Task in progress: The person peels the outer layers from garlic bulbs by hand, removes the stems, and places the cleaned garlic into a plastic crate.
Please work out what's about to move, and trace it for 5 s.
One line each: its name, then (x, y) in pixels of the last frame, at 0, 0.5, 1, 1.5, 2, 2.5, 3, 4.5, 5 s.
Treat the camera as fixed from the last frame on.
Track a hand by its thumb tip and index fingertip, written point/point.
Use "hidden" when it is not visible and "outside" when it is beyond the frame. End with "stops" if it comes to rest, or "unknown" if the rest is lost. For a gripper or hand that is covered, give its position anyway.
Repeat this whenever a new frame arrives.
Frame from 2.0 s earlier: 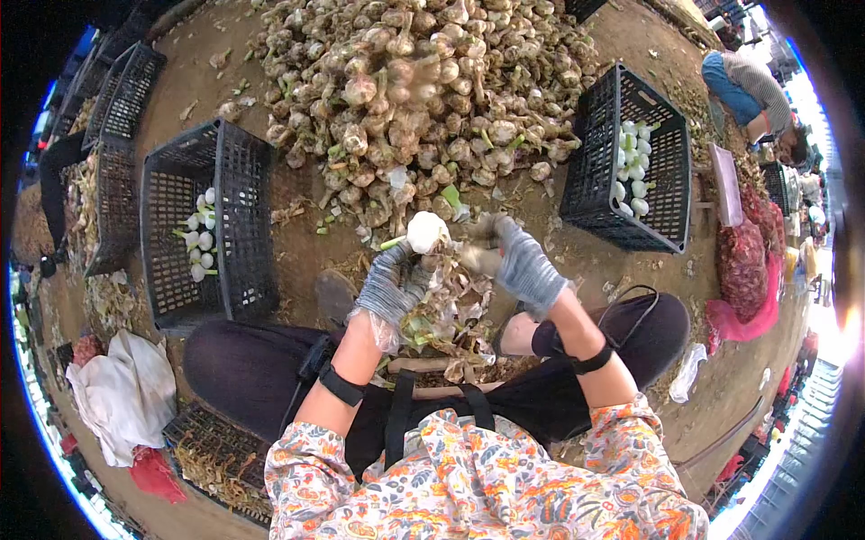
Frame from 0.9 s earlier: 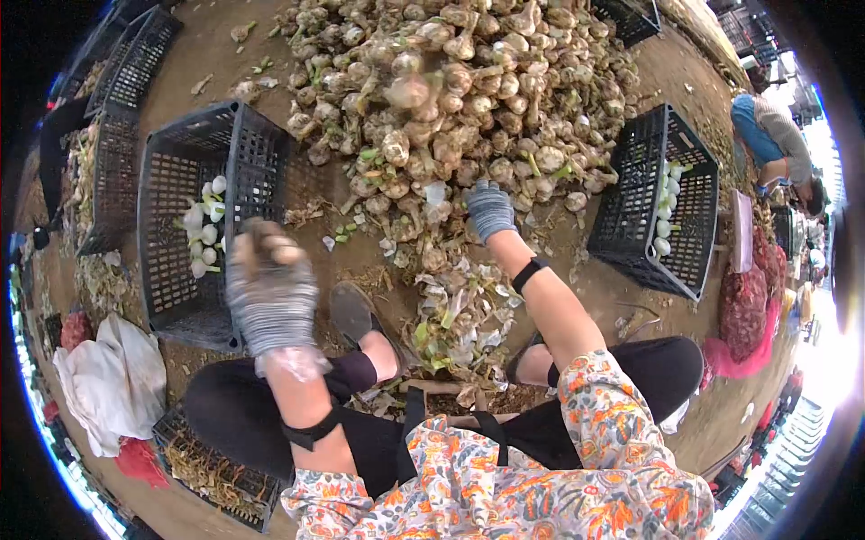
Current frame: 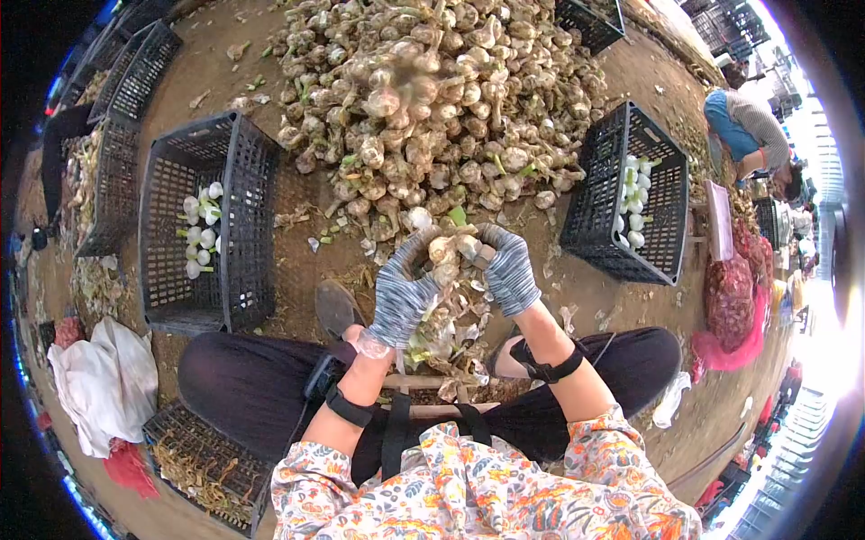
garlic bulb: (445, 250) (435, 272) (468, 277) (470, 278) (468, 276) (473, 272) (477, 273) (458, 272) (354, 242)
left hand: (453, 269)/(437, 233) (412, 239)/(443, 262) (451, 268)/(460, 256) (477, 283)/(467, 258) (457, 273)/(456, 252) (463, 276)/(460, 257) (466, 280)/(468, 263) (446, 269)/(453, 259) (339, 244)/(337, 228)
right hand: (463, 243)/(459, 236) (464, 288)/(463, 269) (488, 278)/(478, 262) (491, 287)/(490, 260) (494, 279)/(485, 278) (504, 267)/(504, 257) (505, 266)/(509, 252) (474, 280)/(474, 271) (434, 301)/(431, 292)

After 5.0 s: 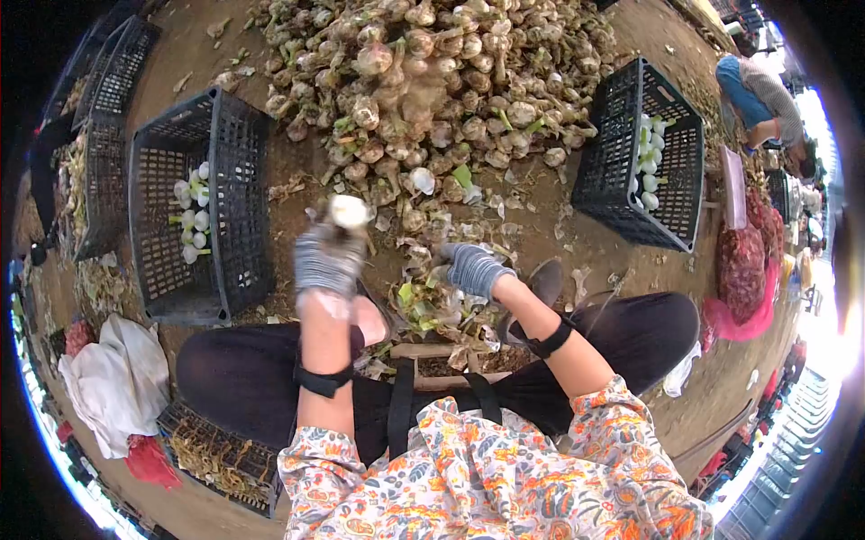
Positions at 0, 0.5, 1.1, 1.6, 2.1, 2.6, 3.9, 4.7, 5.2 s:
garlic bulb: hidden hidden (429, 223) (476, 240) (461, 255) (486, 273) (456, 244) (454, 245) (305, 219)
left hand: (333, 216)/(330, 198) (251, 197)/(246, 190) (439, 242)/(423, 205) (491, 278)/(464, 205) (435, 209)/(466, 236) (498, 264)/(486, 242) (430, 219)/(434, 221) (423, 230)/(419, 216) (279, 223)/(279, 208)
right hand: (439, 270)/(436, 260) (408, 213)/(418, 209) (447, 217)/(446, 210) (501, 229)/(499, 217) (508, 276)/(496, 243) (536, 248)/(515, 231) (514, 253)/(508, 242) (502, 228)/(494, 225) (482, 242)/(478, 229)

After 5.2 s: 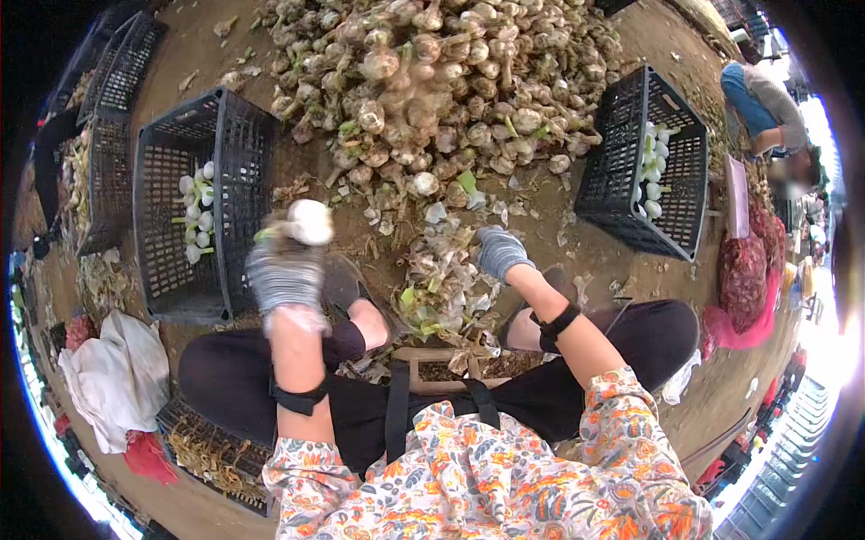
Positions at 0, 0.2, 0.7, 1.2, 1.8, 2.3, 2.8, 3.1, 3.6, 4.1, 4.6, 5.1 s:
garlic bulb: (309, 223) (185, 204) hidden hidden hidden hidden hidden hidden hidden hidden hidden hidden
garlic bulb: hidden hidden hidden (463, 234) (460, 274) (476, 266) (481, 264) (474, 271) (471, 268) (434, 231) (174, 182) hidden
left hand: (283, 226)/(283, 212) (172, 242)/(180, 233) (366, 206)/(357, 190) (477, 262)/(452, 209) (435, 230)/(443, 235) (473, 252)/(473, 242) (469, 254)/(471, 226) (470, 251)/(469, 233) (465, 248)/(462, 228) (402, 214)/(422, 216) (189, 225)/(210, 199) (443, 221)/(416, 175)
right hand: (485, 249)/(481, 236) (460, 217)/(453, 207) (482, 194)/(485, 189) (493, 232)/(500, 226) (492, 284)/(491, 257) (526, 252)/(512, 236) (494, 266)/(496, 255) (489, 253)/(492, 239) (494, 265)/(490, 249) (479, 263)/(486, 242) (461, 166)/(480, 170) (488, 171)/(485, 174)

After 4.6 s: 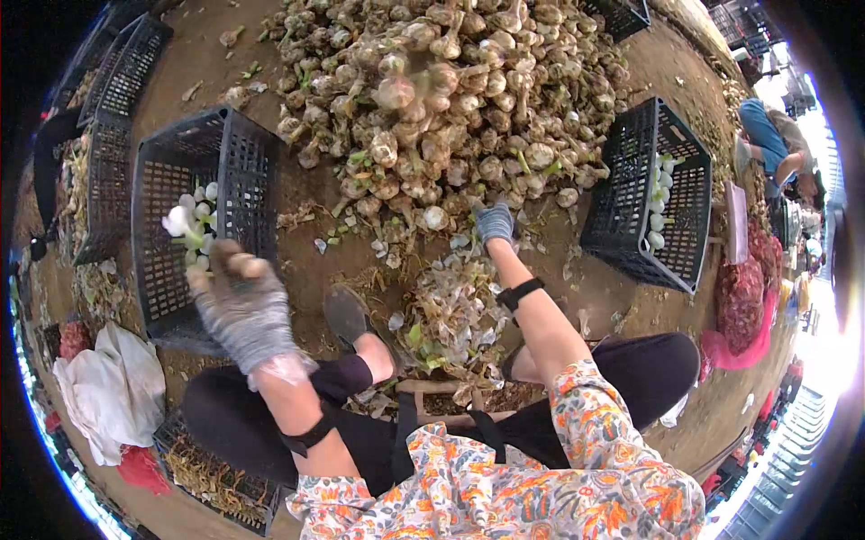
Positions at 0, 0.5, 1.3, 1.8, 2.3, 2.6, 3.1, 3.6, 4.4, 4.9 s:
garlic bulb: hidden (477, 234) (512, 290) (498, 291) (500, 297) (493, 301) (512, 314) (510, 322) (493, 299) (489, 272)
left hand: (195, 268)/(218, 240) (461, 269)/(433, 219) (511, 308)/(502, 262) (459, 274)/(486, 274) (497, 287)/(496, 276) (508, 296)/(492, 259) (540, 319)/(520, 286) (514, 316)/(515, 301) (475, 283)/(491, 276) (468, 265)/(467, 269)
right hand: (473, 202)/(490, 205) (505, 215)/(501, 216) (538, 299)/(537, 278) (520, 313)/(522, 290) (529, 306)/(525, 285) (524, 316)/(517, 299) (533, 312)/(528, 283) (518, 303)/(514, 295) (529, 308)/(527, 290) (554, 282)/(559, 255)

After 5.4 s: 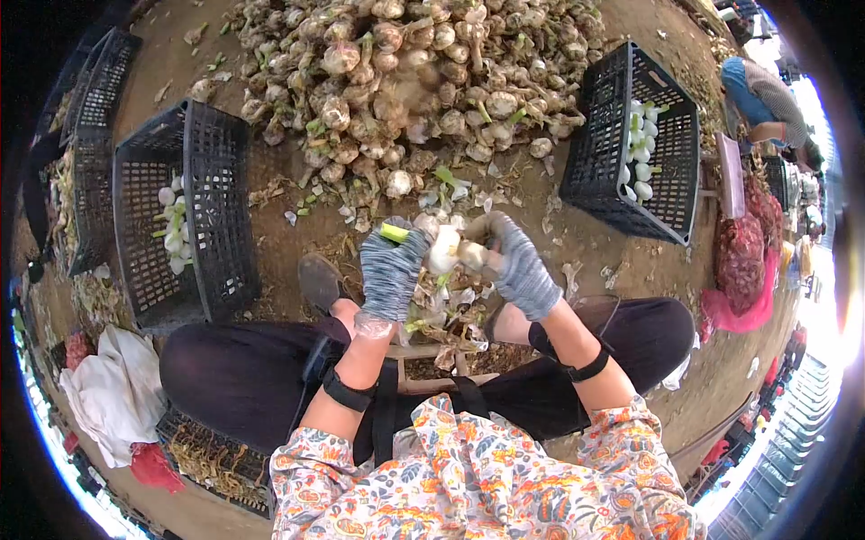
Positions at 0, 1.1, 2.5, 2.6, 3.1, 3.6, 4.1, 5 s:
garlic bulb: (442, 248) (467, 246) (461, 232) (462, 236) (563, 202) hidden hidden hidden
garlic bulb: (399, 182) (399, 182) (399, 182) (399, 182) (399, 182) (416, 182) (487, 243) (446, 243)
left hand: (427, 231)/(419, 233) (456, 249)/(445, 238) (442, 242)/(445, 235) (450, 245)/(447, 237) (462, 239)/(443, 210) (419, 189)/(409, 166) (512, 277)/(492, 201) (445, 241)/(445, 214)
right hand: (466, 250)/(471, 235) (497, 237)/(497, 217) (493, 232)/(496, 217) (485, 239)/(489, 221) (590, 193)/(561, 187) (516, 220)/(504, 227) (529, 243)/(519, 220) (487, 261)/(482, 247)

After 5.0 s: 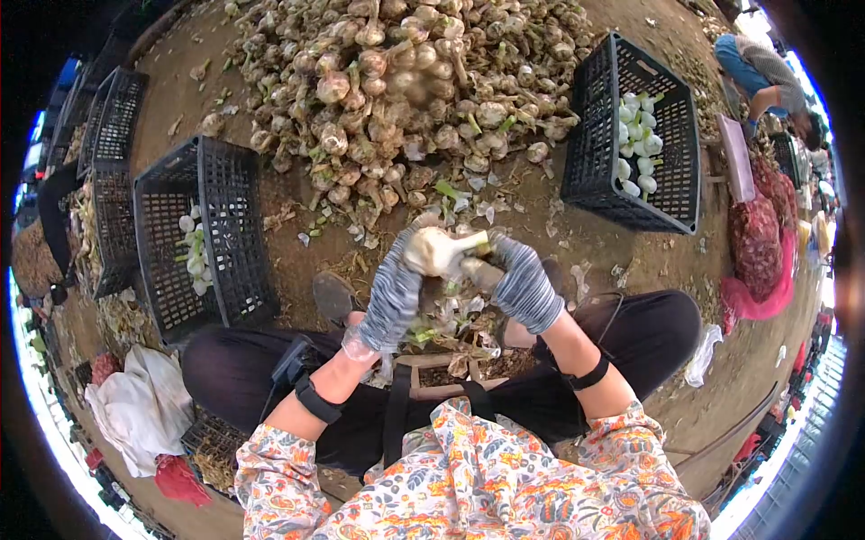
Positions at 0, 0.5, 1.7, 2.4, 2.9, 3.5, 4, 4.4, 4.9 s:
garlic bulb: (431, 251) (457, 269) (440, 270) (440, 282) (443, 280) (442, 277) (439, 249) (446, 263) (438, 258)
left hand: (427, 249)/(430, 225) (461, 263)/(452, 232) (427, 257)/(431, 234) (442, 266)/(441, 243) (442, 263)/(442, 241) (419, 254)/(427, 245) (413, 242)/(417, 245) (434, 246)/(428, 245) (428, 248)/(424, 246)
right hand: (467, 264)/(463, 252) (470, 274)/(464, 243) (470, 287)/(466, 269) (450, 269)/(453, 255) (459, 274)/(455, 255) (465, 303)/(461, 287) (469, 259)/(470, 241) (467, 257)/(468, 249) (485, 244)/(485, 235)

